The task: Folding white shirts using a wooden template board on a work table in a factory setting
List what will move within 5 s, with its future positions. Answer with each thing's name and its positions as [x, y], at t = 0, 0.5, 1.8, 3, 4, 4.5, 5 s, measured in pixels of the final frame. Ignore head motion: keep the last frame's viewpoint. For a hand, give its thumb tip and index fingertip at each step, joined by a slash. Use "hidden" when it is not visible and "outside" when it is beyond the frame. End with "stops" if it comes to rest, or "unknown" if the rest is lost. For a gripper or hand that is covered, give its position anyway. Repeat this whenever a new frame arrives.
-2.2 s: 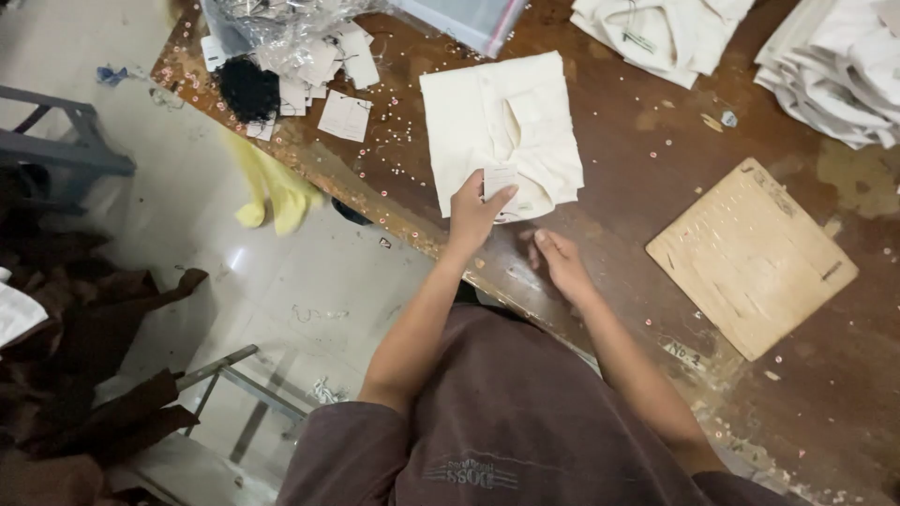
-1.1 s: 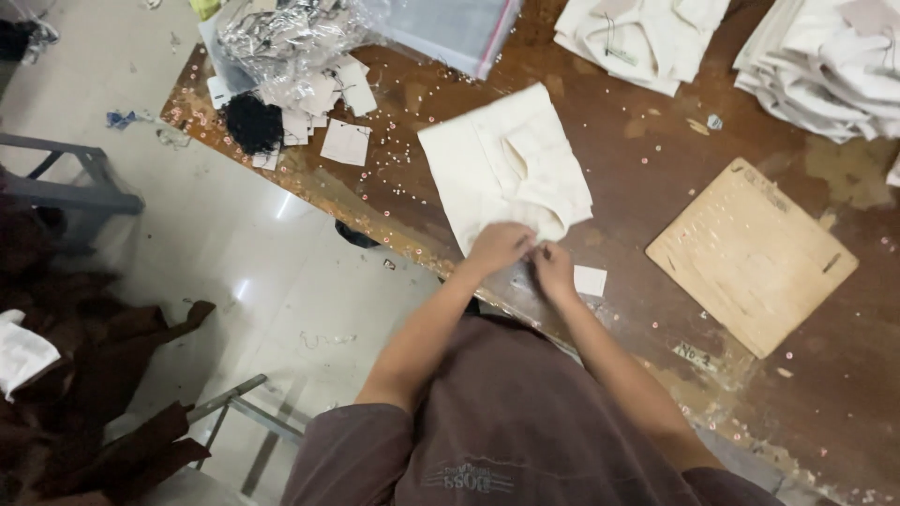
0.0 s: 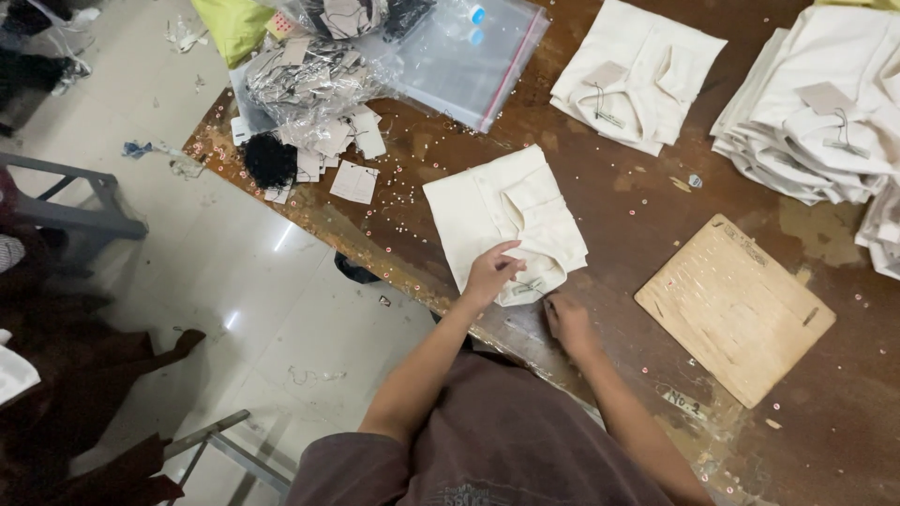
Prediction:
white collared shirt: [503, 222] [505, 223] [504, 222] [502, 223] [503, 195] [507, 199] [645, 57]
paper hang tag with string: hidden hidden [534, 306] [530, 305] [512, 220] [513, 216] [630, 55]
left hand: [522, 264]/[519, 243] [536, 286]/[544, 264] [539, 280]/[552, 261] [539, 272]/[540, 266] [484, 256]/[485, 242] [490, 218]/[452, 216] [612, 32]/[582, 23]
right hand: [550, 306]/[546, 301] [543, 293]/[543, 289] [546, 280]/[545, 277] [539, 279]/[539, 278] [544, 197]/[523, 166] [539, 193]/[554, 204] [692, 39]/[705, 39]

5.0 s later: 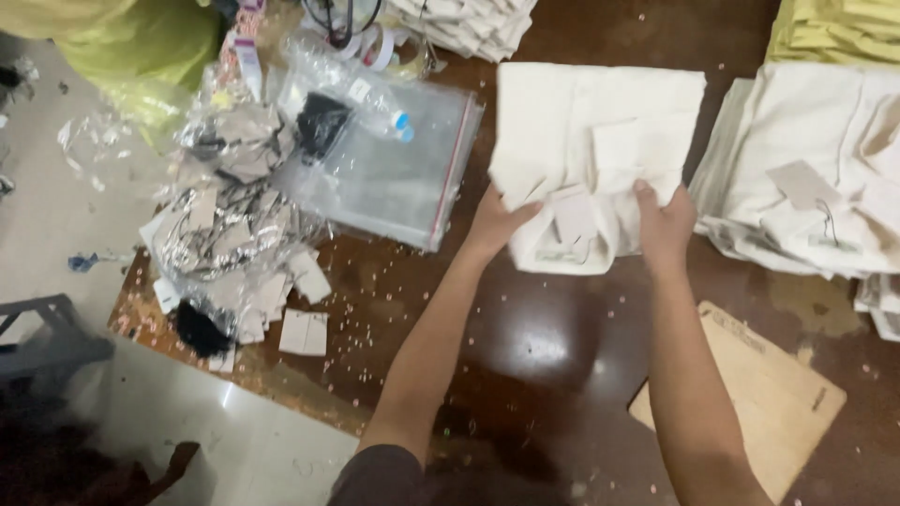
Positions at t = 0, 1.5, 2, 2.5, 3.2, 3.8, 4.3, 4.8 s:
white collared shirt: hidden outside outside outside outside outside outside [591, 375]
paper hang tag with string: [574, 216] hidden hidden hidden hidden hidden [601, 157] [601, 157]
left hand: [548, 198]/[513, 167] outside outside outside outside outside outside [461, 391]/[460, 368]
right hand: [642, 180]/[657, 171] outside outside outside outside outside outside [626, 405]/[639, 376]

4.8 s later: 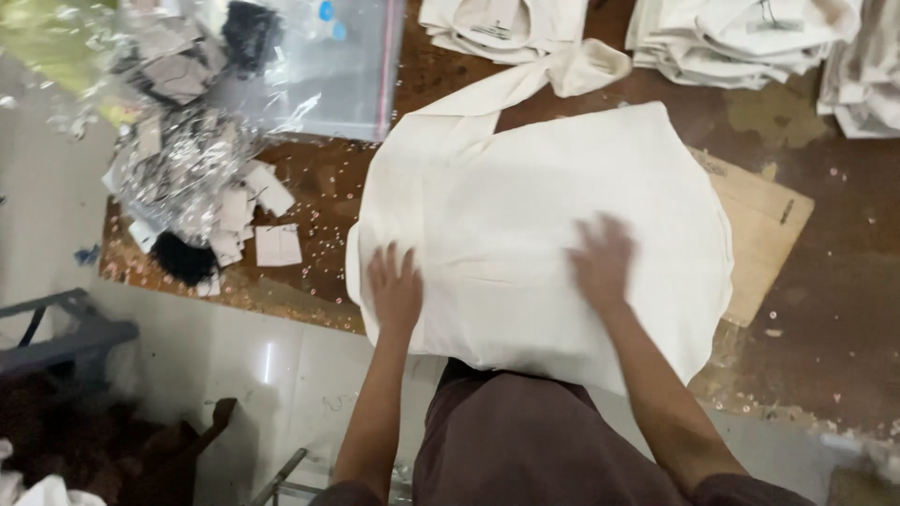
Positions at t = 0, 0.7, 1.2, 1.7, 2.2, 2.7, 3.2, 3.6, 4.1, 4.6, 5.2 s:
white collared shirt: [541, 239] [589, 257] [589, 257] [589, 257] [589, 257] [589, 257] [586, 266] [583, 298] [599, 274] [580, 260] [552, 279]
wooden template board: [759, 232] [759, 232] [809, 200] [885, 259] [469, 239] [419, 221] stops
left hand: [418, 271]/[411, 248] [510, 196]/[516, 180] [621, 264]/[635, 235] [456, 317]/[466, 308] [347, 331]/[354, 314] [355, 333]/[351, 318] [433, 360]/[424, 344] [408, 410]/[407, 406] [399, 265]/[386, 235] [369, 313]/[343, 301] [397, 339]/[398, 319]
right hand: [571, 253]/[579, 223] [768, 266]/[781, 265] [837, 257]/[889, 261] outside [528, 306]/[532, 302] [566, 375]/[586, 363] [646, 406]/[631, 392] [641, 429]/[625, 400] [706, 351]/[730, 345] [616, 364]/[634, 361] [430, 323]/[453, 290]

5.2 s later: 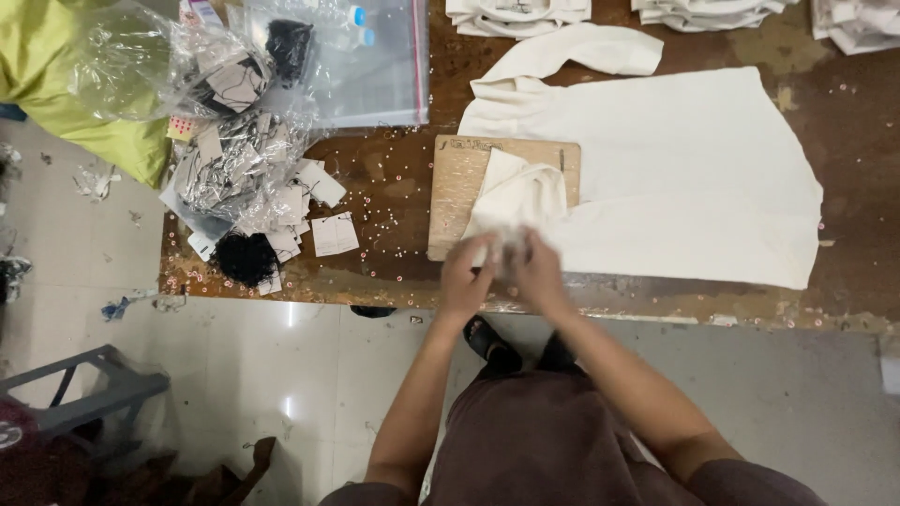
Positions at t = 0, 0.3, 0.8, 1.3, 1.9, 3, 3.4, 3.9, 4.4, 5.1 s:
white collared shirt: [633, 176] [659, 179] [685, 154] [635, 170] [654, 164] [655, 181] [635, 200] [643, 203] [669, 196] [637, 216]
left hand: [499, 251]/[492, 240] [531, 250]/[528, 240] [527, 235]/[525, 220] [514, 152]/[501, 154] [528, 153]/[513, 148] [594, 183]/[586, 195] [526, 221]/[509, 201] [590, 223]/[588, 195] [796, 271]/[805, 230] [704, 267]/[711, 273]
right hand: [513, 254]/[529, 223] [662, 60]/[679, 40] [819, 114]/[850, 72] [760, 133]/[774, 115] [766, 164]/[767, 152] [637, 234]/[655, 242] [537, 147]/[547, 134] [579, 161]/[584, 134] [858, 173]/[872, 149] [796, 210]/[777, 197]

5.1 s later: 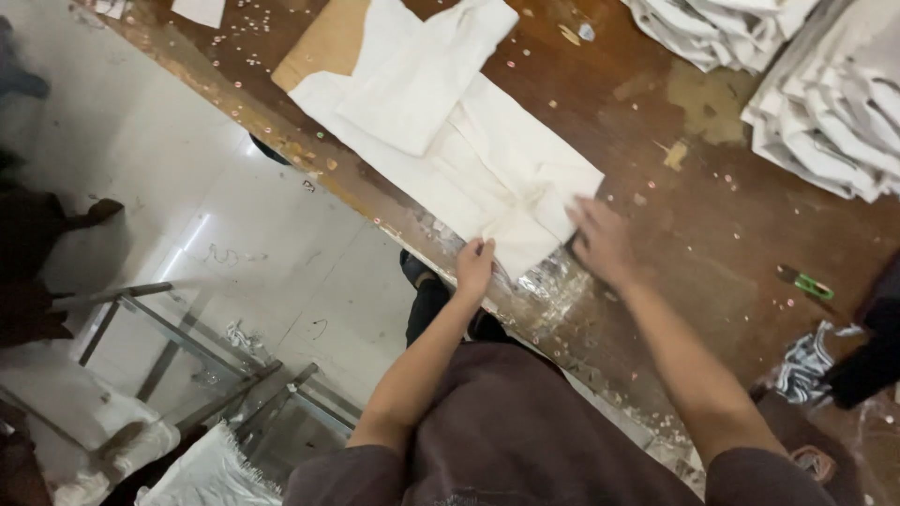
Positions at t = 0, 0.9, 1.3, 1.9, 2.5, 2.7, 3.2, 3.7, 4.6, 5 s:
white collared shirt: [443, 141] [347, 54] [361, 58] [390, 100] [402, 91] [406, 90] [368, 65] stops
wooden template board: [323, 45] [323, 45] outside [425, 191] [530, 202] [578, 184] stops
paper hang tag with string: [197, 10] [197, 10] [197, 10] [197, 10] [197, 10] [197, 10] [197, 10] outside [363, 119] [438, 183]
left hand: [489, 240]/[494, 251] [264, 50]/[277, 67] [256, 44]/[257, 54] [326, 167]/[328, 165] [348, 151]/[344, 155] [343, 130]/[333, 144] outside outside [337, 141]/[348, 135] [356, 127]/[357, 120]
right hand: [578, 228]/[569, 205] outside outside [442, 106]/[448, 94] [557, 235]/[556, 244] [614, 198]/[634, 203] [288, 25]/[319, 8] [306, 27]/[333, 13] [417, 97]/[414, 117] [363, 131]/[373, 126]

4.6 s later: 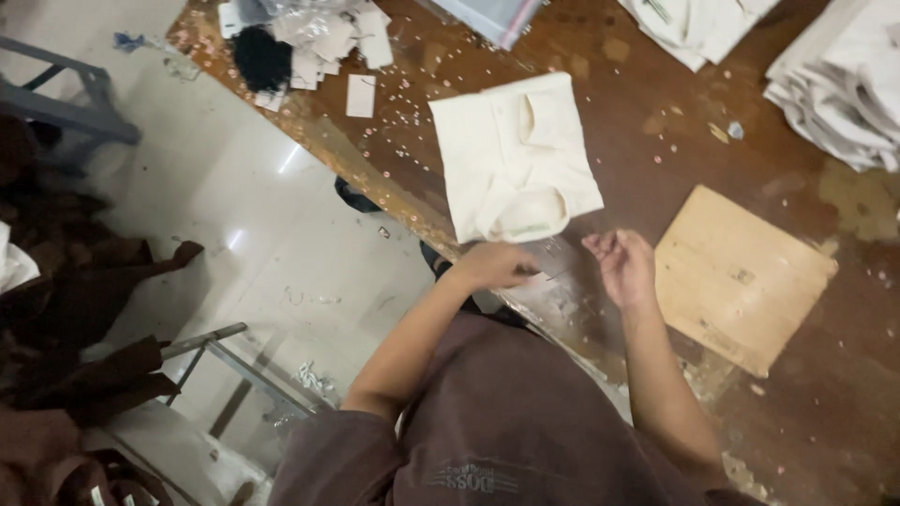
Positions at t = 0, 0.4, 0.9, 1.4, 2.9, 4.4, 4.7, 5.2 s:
white collared shirt: [515, 157] [514, 154] [512, 157] [513, 158] [515, 162] [503, 158] [564, 92] outside
paper hang tag with string: [520, 220] [595, 284] [577, 282] [516, 277] [529, 268] [495, 186] [548, 112] outside
left hand: [533, 266]/[537, 256] [522, 234]/[523, 226] [525, 241]/[532, 229] [527, 234]/[530, 231] [527, 238]/[537, 203] [491, 189]/[459, 196] [582, 82]/[553, 78] outside
right hand: [618, 229]/[615, 248] [549, 250]/[553, 242] [531, 246]/[526, 245] [525, 254]/[527, 238] [537, 240]/[538, 237] [550, 135]/[578, 138] [609, 64]/[625, 60] outside

